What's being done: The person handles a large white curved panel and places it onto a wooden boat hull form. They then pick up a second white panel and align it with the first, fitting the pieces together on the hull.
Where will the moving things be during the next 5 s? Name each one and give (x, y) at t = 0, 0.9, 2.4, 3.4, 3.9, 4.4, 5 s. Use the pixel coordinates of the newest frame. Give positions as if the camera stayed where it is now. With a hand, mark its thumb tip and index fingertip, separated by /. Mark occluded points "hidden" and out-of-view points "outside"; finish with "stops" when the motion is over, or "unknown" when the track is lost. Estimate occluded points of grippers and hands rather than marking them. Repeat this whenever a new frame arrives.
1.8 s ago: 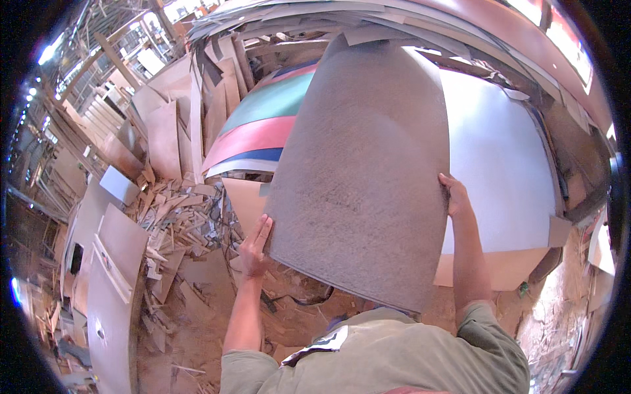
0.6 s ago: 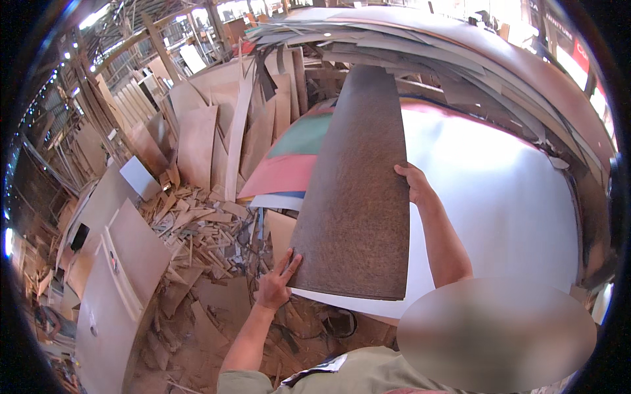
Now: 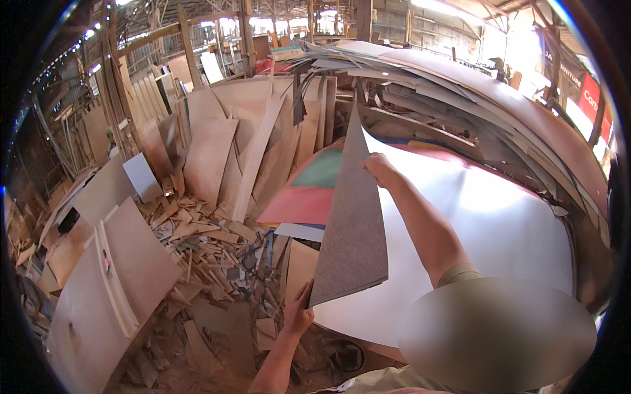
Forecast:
large white laminate sheet with brown backing: (389, 217) (400, 250) (453, 240) (477, 250) (467, 238) stops
left hand: (308, 304)/(312, 279) (282, 307)/(280, 301) (325, 266)/(333, 266) (349, 274)/(352, 281) (366, 298)/(364, 304) (369, 374)/(364, 371) (402, 381)/(398, 376)
right hand: (360, 164)/(359, 164) (446, 326)/(453, 323) (474, 315)/(468, 315) (463, 313)/(456, 318) (455, 334)/(454, 336) outside outside

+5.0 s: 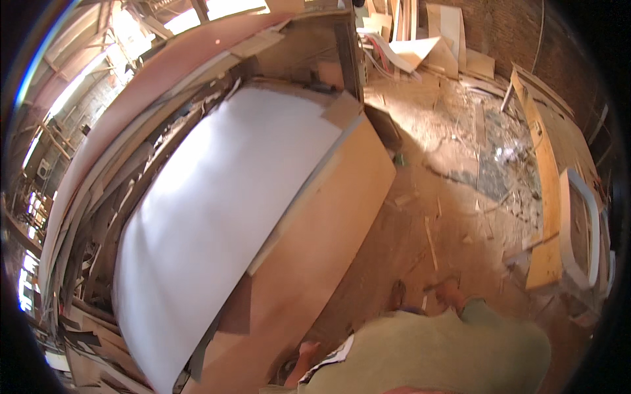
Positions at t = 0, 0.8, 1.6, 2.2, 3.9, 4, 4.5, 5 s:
large white laminate sheet with brown backing: (212, 202) (212, 202) (212, 202) (288, 88) (278, 99) stops
long torn cardboard strip: (320, 98) (320, 98) (318, 72) (328, 50) (329, 29) (329, 29) (340, 47) (330, 70)
left hand: (321, 343)/(316, 343) (373, 192)/(374, 198) (331, 162)/(333, 168) (327, 148)/(336, 151) (319, 134)/(320, 135) (319, 133)/(319, 134) (310, 124)/(310, 126) (311, 128)/(310, 130)
right hand: (435, 288)/(435, 288) (455, 215)/(454, 219) (361, 124)/(361, 119) (365, 103)/(361, 102) (364, 71)/(359, 73) (365, 69)/(360, 73) (367, 95)/(366, 100) (344, 114)/(344, 115)

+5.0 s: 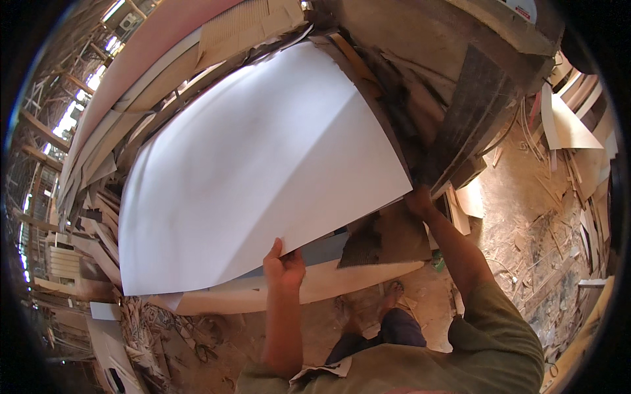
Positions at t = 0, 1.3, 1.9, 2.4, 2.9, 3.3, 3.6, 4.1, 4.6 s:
large white laminate sheet with brown backing: (242, 167) (237, 170) (227, 175) (211, 188) (182, 242) stops
long torn cardboard strip: (394, 148) (397, 103) (388, 105) (389, 100) (376, 245) (426, 273) (433, 277) (234, 317) (155, 208)
left hand: (277, 239)/(280, 235) (295, 254)/(301, 251) (321, 256)/(328, 254) (328, 254)/(336, 252) (329, 242)/(342, 246) (262, 241)/(294, 228) (296, 247)/(295, 230) (177, 325)/(157, 303) unknown
right hand: (400, 190)/(405, 185) (437, 166)/(441, 164) (455, 159)/(456, 145) (509, 186)/(505, 159) (522, 342)/(531, 337) (528, 340)/(533, 339) (541, 333)/(550, 325) (474, 298)/(473, 287) (337, 287)/(332, 274)

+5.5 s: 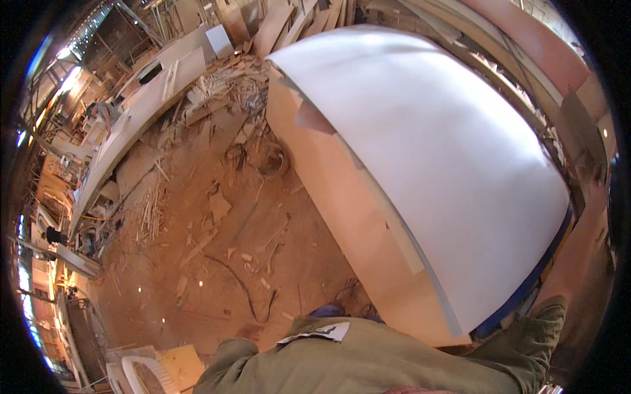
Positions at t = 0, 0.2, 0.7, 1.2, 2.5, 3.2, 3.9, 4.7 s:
large white laminate sheet with brown backing: (439, 148) (439, 148) (439, 148) (439, 148) (439, 148) (439, 148) (439, 148) (476, 170)
left hand: (262, 323)/(258, 323) (276, 325)/(275, 325) (290, 319)/(286, 314) (254, 289)/(253, 287) (258, 157)/(261, 158) (313, 143)/(317, 142) (330, 219)/(334, 217) (291, 258)/(294, 258)

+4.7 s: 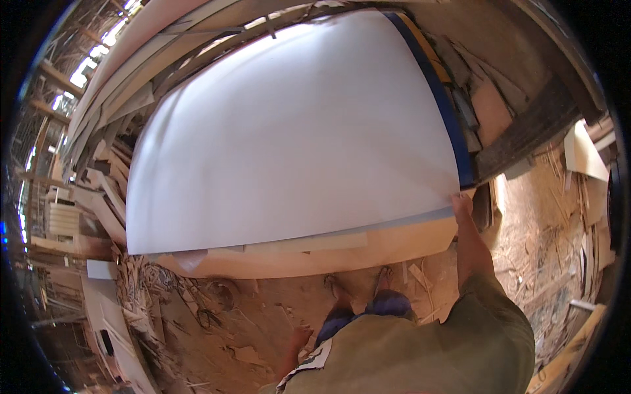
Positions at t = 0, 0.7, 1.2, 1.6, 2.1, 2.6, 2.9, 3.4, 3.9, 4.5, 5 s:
large white laminate sheet with brown backing: (286, 138) (311, 136) (287, 133) (272, 145) (276, 162) (254, 173) (234, 187) (223, 219) (212, 222) (280, 164) (234, 175)
left hand: (311, 331)/(312, 328) (301, 320)/(302, 320) (316, 295)/(319, 295) (292, 251)/(309, 242) (306, 277)/(311, 272) (310, 287)/(313, 282) (299, 306)/(300, 303) (356, 356)/(355, 357) (349, 349)/(347, 349) (294, 322)/(297, 317) (217, 277)/(229, 276)
right hand: (450, 196)/(455, 196) (465, 187)/(467, 188) (458, 188)/(454, 183) (465, 209)/(464, 202) (450, 268)/(447, 264) (448, 263)/(436, 266) (382, 222)/(379, 230) (336, 242)/(340, 248) (334, 244)/(339, 249) (466, 220)/(460, 225) (429, 268)/(425, 269)

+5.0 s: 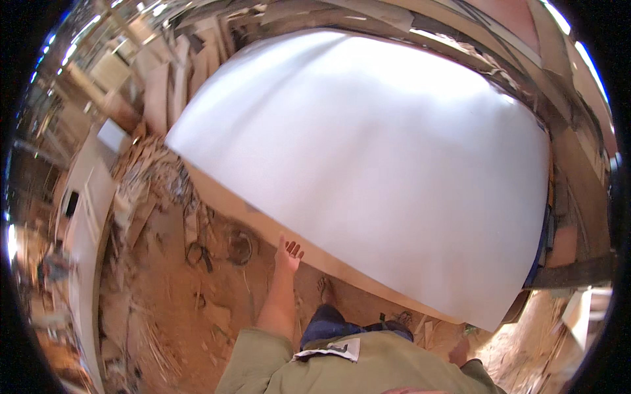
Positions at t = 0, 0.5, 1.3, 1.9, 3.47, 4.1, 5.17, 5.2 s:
large white laminate sheet with brown backing: (375, 153) (365, 137) (350, 146) (351, 145) (379, 145) (351, 171) (443, 177) (444, 178)
left hand: (282, 236)/(289, 242) (285, 221)/(290, 220) (282, 278)/(287, 275) (282, 278)/(289, 280) (267, 262)/(273, 261) (277, 228)/(286, 228) (382, 243)/(388, 246) (383, 242)/(389, 244)
right hand: (467, 331)/(459, 331) (429, 305)/(425, 302) (426, 332)/(415, 329) (427, 339)/(417, 337) (415, 331)/(409, 329) (448, 301)/(443, 300) (453, 283)/(448, 280) (455, 283)/(450, 281)

